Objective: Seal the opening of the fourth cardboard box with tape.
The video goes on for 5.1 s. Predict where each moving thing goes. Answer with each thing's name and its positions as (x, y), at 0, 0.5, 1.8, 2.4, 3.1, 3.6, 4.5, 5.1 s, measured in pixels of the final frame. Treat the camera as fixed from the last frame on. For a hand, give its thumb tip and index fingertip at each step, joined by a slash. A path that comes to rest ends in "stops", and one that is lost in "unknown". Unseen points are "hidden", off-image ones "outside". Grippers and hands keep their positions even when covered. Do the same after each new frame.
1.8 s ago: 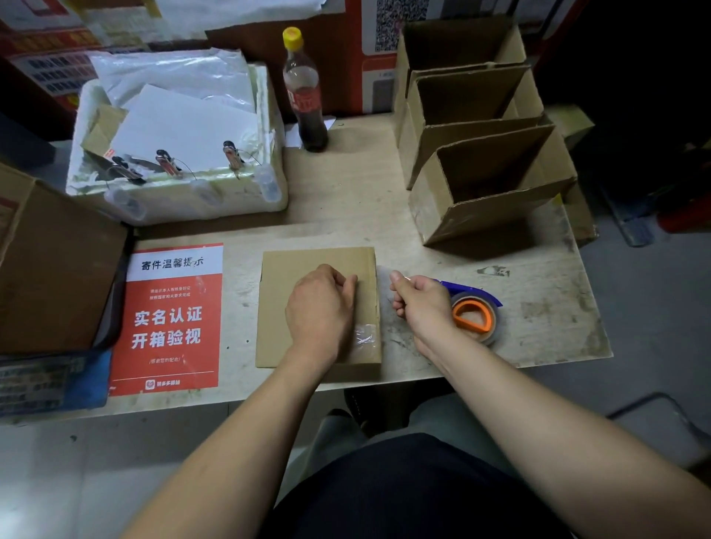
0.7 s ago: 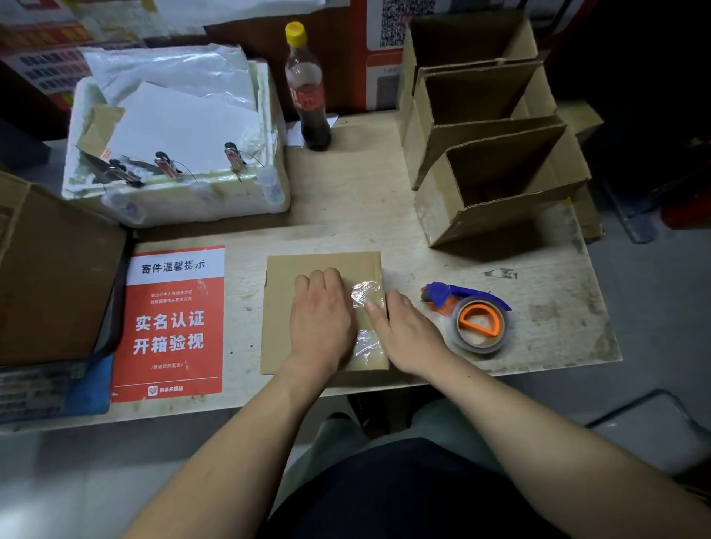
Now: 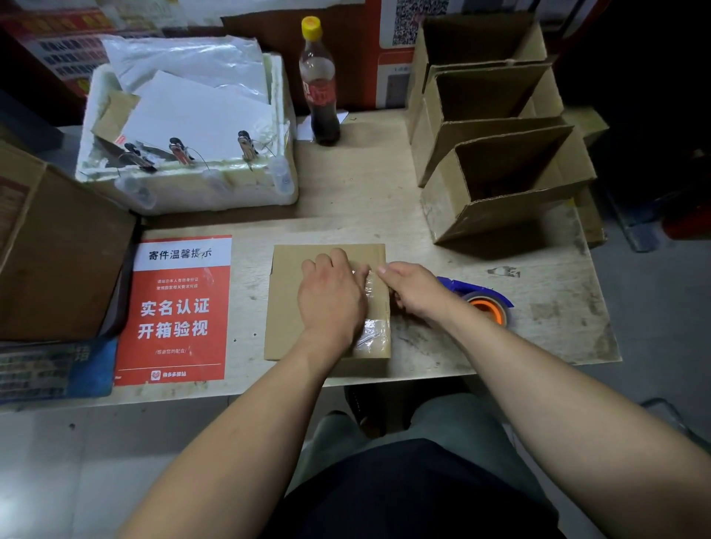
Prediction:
blue and orange tape dispenser: (481, 304) (481, 304) (471, 314) (460, 314) (470, 314) (480, 316) stops
left hand: (359, 276)/(340, 283) (339, 278)/(338, 281) (361, 286)/(341, 284) (408, 275)/(409, 300) (369, 273)/(370, 286) (413, 271)/(408, 280) (352, 303)/(342, 319) (373, 306)/(329, 312)
right hand: (378, 266)/(385, 287) (380, 278)/(393, 299) (482, 310)/(481, 290) (465, 329)/(458, 277) (500, 309)/(471, 286) (473, 281)/(450, 264) (407, 300)/(408, 313) (392, 297)/(383, 310)

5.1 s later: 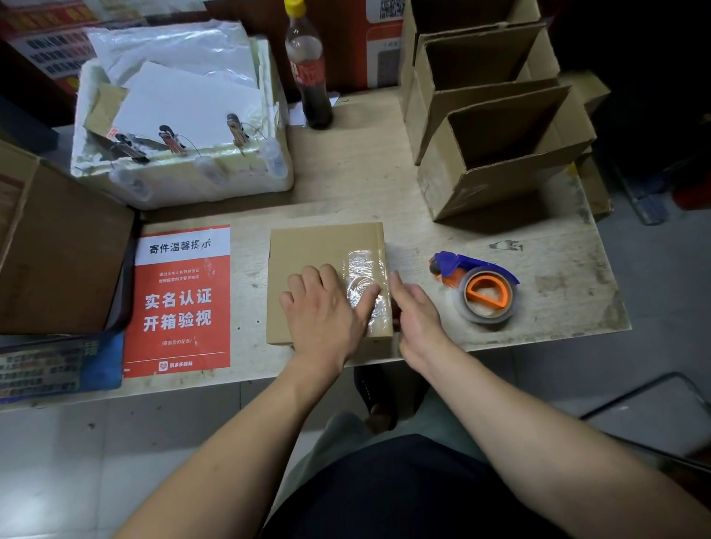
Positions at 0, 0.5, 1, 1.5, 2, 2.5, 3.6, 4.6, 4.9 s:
blue and orange tape dispenser: (479, 287) (479, 287) (479, 287) (479, 287) (479, 287) (463, 301) (486, 291) (483, 314) (483, 314)
left hand: (373, 284)/(328, 292) (341, 275)/(328, 286) (352, 274)/(329, 285) (358, 286)/(331, 287) (360, 276)/(334, 278) (365, 273)/(348, 275) (343, 260)/(342, 269) (357, 279)/(356, 288) (367, 294)/(353, 304)
right hand: (391, 274)/(384, 289) (395, 277)/(397, 293) (368, 277)/(394, 293) (374, 265)/(386, 287) (409, 271)/(414, 282) (467, 299)/(481, 281) (522, 300)/(487, 254) (404, 301)/(417, 299) (413, 298)/(414, 304)

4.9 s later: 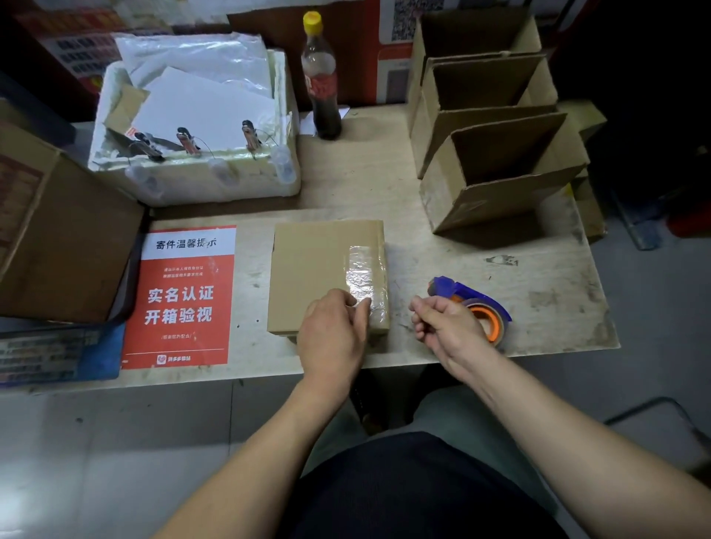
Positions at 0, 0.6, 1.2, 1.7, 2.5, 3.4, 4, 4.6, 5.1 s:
small closed cardboard box: (329, 278) (329, 278) (329, 278) (329, 278) (329, 278) (343, 272) (357, 241) (330, 259) (331, 274)
left hand: (366, 298)/(352, 307) (357, 299)/(324, 307) (338, 289)/(327, 301) (339, 295)/(328, 305) (343, 298)/(328, 304) (315, 303)/(285, 293) (361, 316)/(374, 282) (354, 284)/(329, 255) (364, 311)/(345, 276)
right hand: (410, 305)/(411, 311) (391, 302)/(390, 315) (382, 307)/(374, 305) (379, 297)/(384, 325) (374, 273)/(387, 289) (366, 304)/(386, 274) (396, 241)/(385, 246) (392, 266)/(382, 258) (391, 258)/(390, 266)

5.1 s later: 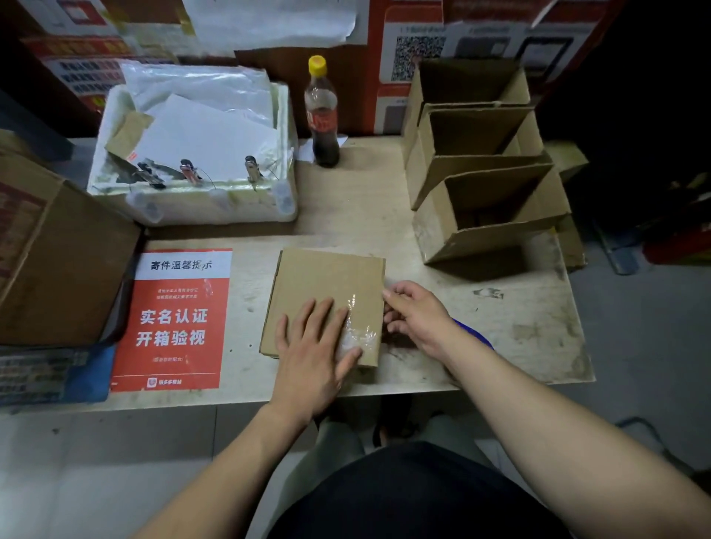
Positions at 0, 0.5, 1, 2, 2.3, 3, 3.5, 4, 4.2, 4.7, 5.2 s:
blue and orange tape dispenser: (474, 337) (474, 337) (474, 337) (461, 349) (454, 344) (453, 329) (466, 334) (479, 321) stops
left hand: (356, 346)/(339, 309) (354, 342)/(339, 308) (355, 343)/(338, 308) (356, 339)/(339, 305) (356, 336)/(340, 304) (399, 311)/(403, 327) (419, 283)/(411, 298) (377, 280)/(373, 288) (355, 280)/(350, 286) (352, 274)/(337, 288) (345, 283)/(312, 281)
right hand: (384, 293)/(382, 300) (379, 287)/(388, 294) (369, 305)/(386, 320) (464, 348)/(461, 313) (458, 344)/(466, 328) (468, 342)/(443, 298) (468, 325)/(448, 295) (389, 310)/(388, 301) (386, 299)/(395, 297) (391, 285)/(394, 290) (373, 278)/(370, 290)

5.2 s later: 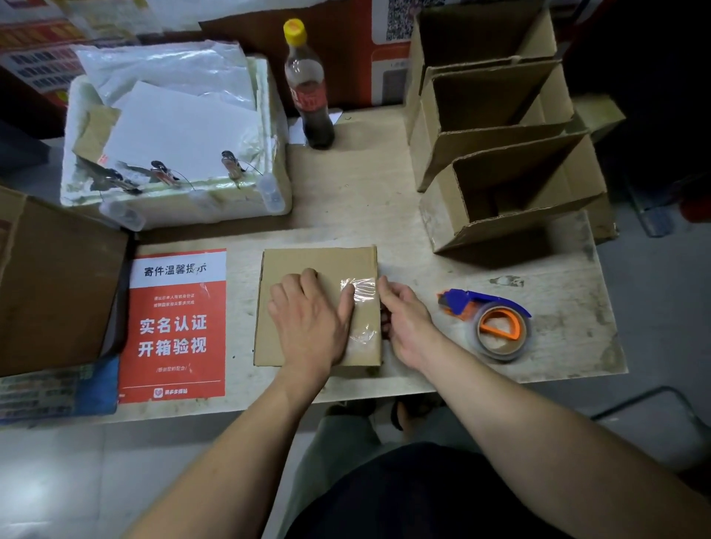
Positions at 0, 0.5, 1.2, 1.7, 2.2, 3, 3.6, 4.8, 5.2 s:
blue and orange tape dispenser: (492, 322) (492, 322) (492, 322) (492, 322) (477, 319) (453, 329) (480, 322) (480, 368) (480, 368)
left hand: (345, 286)/(310, 286) (330, 288)/(312, 284) (341, 276)/(318, 281) (349, 296)/(321, 279) (351, 297)/(324, 280) (381, 297)/(399, 320) (329, 296)/(335, 313) (350, 317)/(347, 324) (356, 311)/(342, 327)
right hand: (377, 278)/(375, 288) (377, 278)/(383, 297) (374, 280)/(374, 299) (365, 292)/(380, 313) (474, 311)/(471, 282) (464, 341)/(445, 280) (511, 327)/(482, 282) (392, 327)/(405, 324) (385, 310)/(397, 318)

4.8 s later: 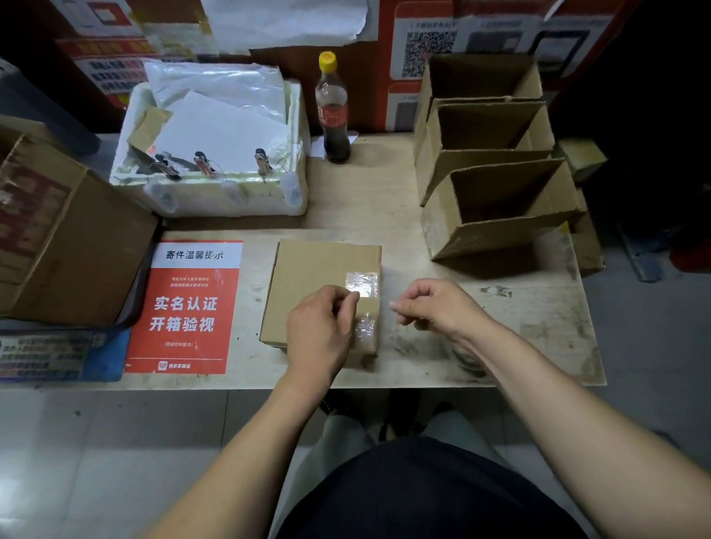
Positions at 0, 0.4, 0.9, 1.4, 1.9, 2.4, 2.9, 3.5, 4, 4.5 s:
blue and orange tape dispenser: (469, 353) (469, 353) (469, 353) (469, 353) (469, 353) (469, 353) (469, 353) (469, 353) (456, 330) (440, 308)
left hand: (352, 293)/(348, 301) (357, 295)/(343, 308) (358, 294)/(321, 299) (358, 295)/(324, 301) (337, 291)/(325, 298) (359, 288)/(328, 297) (341, 299)/(331, 294) (343, 303)/(333, 294) (349, 298)/(338, 294) (387, 283)/(388, 299)
right hand: (388, 307)/(399, 307) (382, 296)/(393, 306) (381, 295)/(389, 307) (375, 294)/(371, 304) (365, 301)/(378, 323) (359, 314)/(380, 329) (363, 291)/(382, 309) (395, 311)/(399, 320) (458, 329)/(472, 314) (451, 326)/(430, 271)

